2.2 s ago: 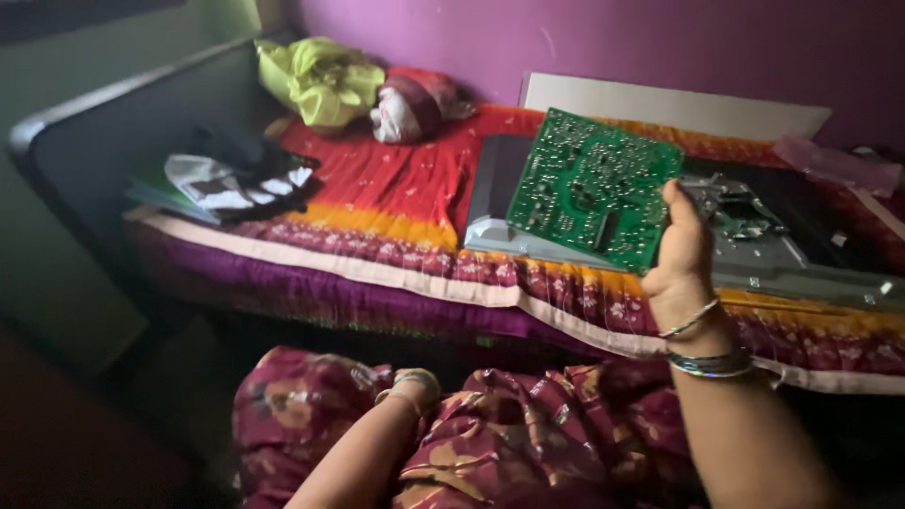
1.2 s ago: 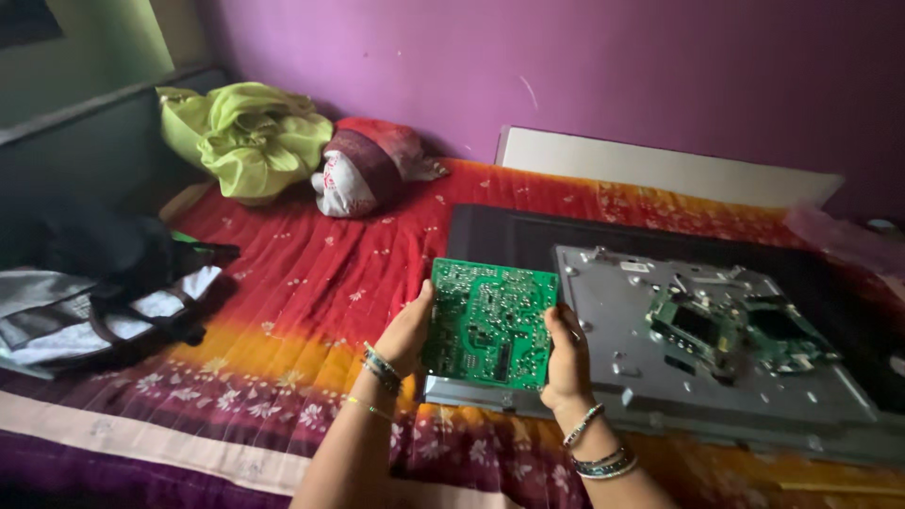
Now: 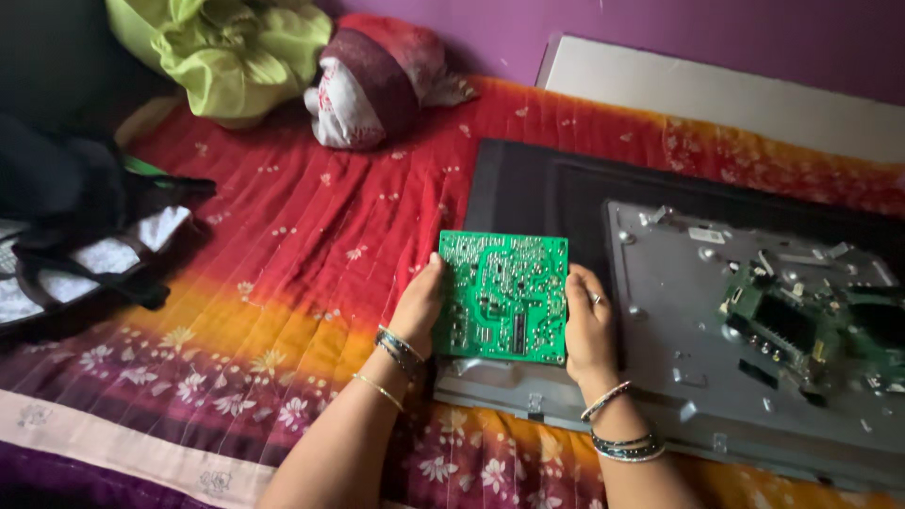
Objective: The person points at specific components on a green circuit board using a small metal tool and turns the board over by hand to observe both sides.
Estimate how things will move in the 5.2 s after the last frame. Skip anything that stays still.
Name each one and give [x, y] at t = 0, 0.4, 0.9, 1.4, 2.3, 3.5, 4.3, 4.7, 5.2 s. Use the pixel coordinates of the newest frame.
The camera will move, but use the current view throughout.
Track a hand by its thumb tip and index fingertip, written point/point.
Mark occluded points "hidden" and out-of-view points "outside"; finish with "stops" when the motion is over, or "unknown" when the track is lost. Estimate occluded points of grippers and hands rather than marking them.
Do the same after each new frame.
green circuit board: [502, 297] [471, 281] [395, 257] [398, 259] [456, 272] [465, 275] stops
small metal tool with green grip: hidden [560, 292] [572, 273] [454, 298] [509, 282] stops
left hand: [437, 255]/[473, 264] [408, 236]/[443, 242] [336, 221]/[367, 225] [340, 228]/[370, 232] [386, 240]/[421, 246] [394, 242]/[429, 245] stops
right hand: [574, 279]/[561, 270] [568, 294]/[555, 277] [585, 271]/[583, 247] [455, 296]/[449, 287] [512, 281]/[504, 275] [490, 277]/[490, 264] [495, 278]/[497, 270] [491, 277]/[495, 270] [493, 278]/[496, 278]

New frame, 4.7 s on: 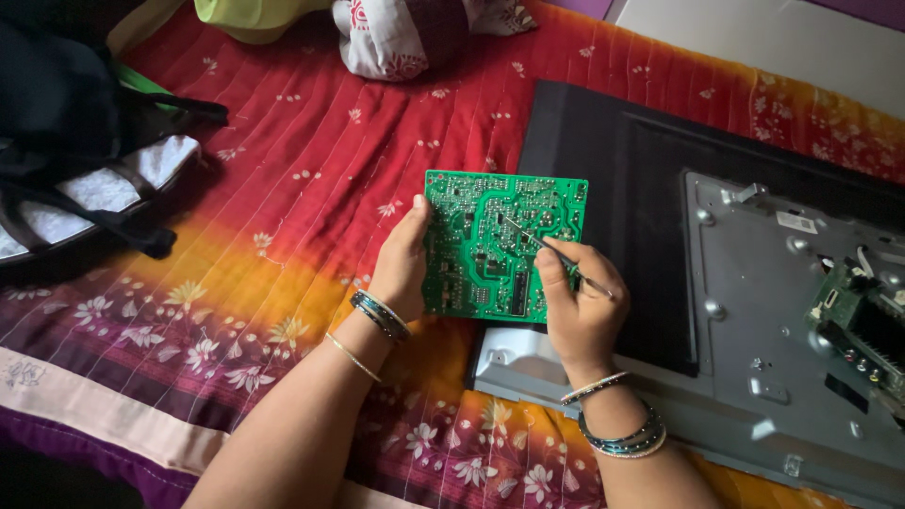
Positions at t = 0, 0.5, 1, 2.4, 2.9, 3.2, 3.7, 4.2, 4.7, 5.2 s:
right hand: [543, 251]/[548, 243] [547, 254]/[549, 253] stops

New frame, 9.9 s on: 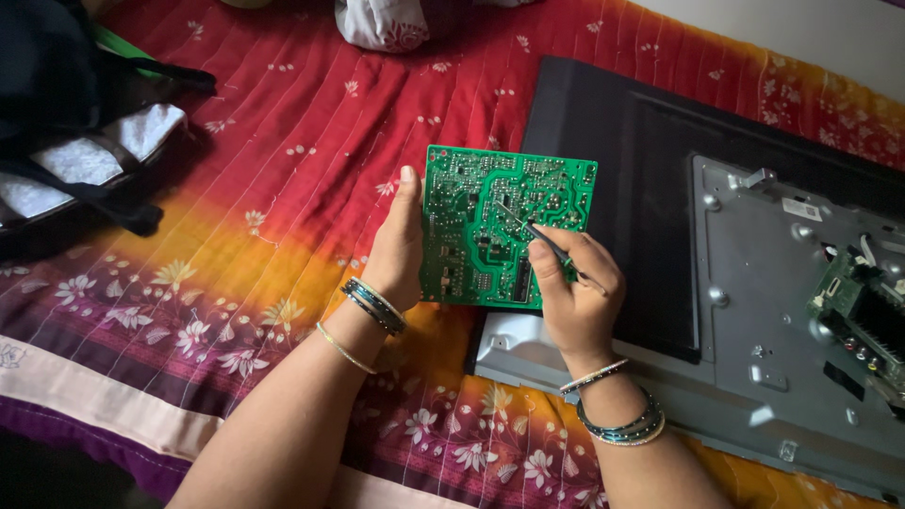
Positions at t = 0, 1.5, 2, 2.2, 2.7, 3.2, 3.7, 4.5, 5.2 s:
left hand: [406, 170]/[468, 179] [404, 171]/[467, 176] [416, 172]/[459, 182] [418, 174]/[461, 191] [421, 178]/[441, 185] [418, 174]/[453, 179] [411, 170]/[470, 185] stops
right hand: [533, 244]/[538, 231] [526, 246]/[533, 232] [549, 243]/[545, 240] [546, 243]/[544, 242] [555, 238]/[551, 239] [554, 235]/[551, 238] [550, 239]/[548, 240] [531, 242]/[535, 243] [539, 241]/[538, 243]

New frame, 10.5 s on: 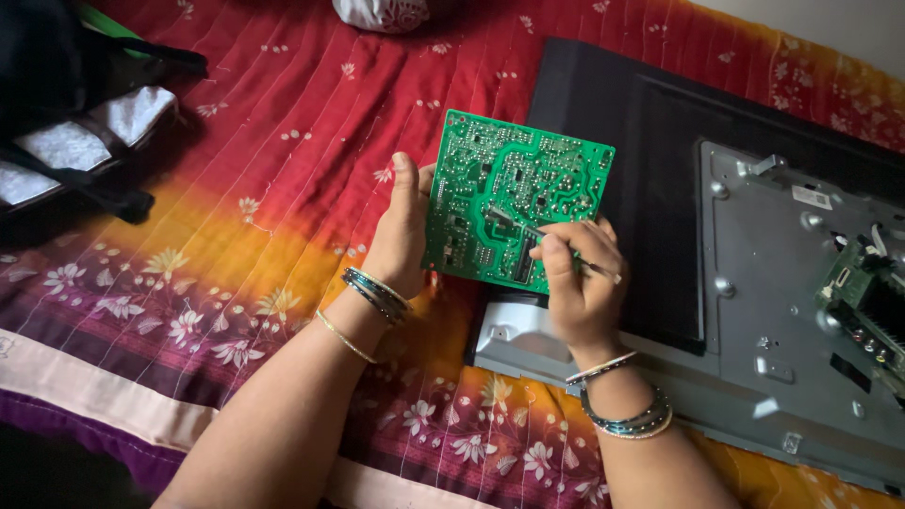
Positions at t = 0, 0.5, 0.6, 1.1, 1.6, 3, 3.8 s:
small metal tool with green grip: [554, 243] [560, 254] [561, 254] [560, 255] [563, 255] [558, 261] [556, 262]
right hand: [551, 235]/[541, 240] [552, 243]/[548, 253] [551, 244]/[551, 253] [549, 242]/[550, 252] [555, 242]/[553, 255] [548, 245]/[548, 258] [546, 250]/[549, 263]

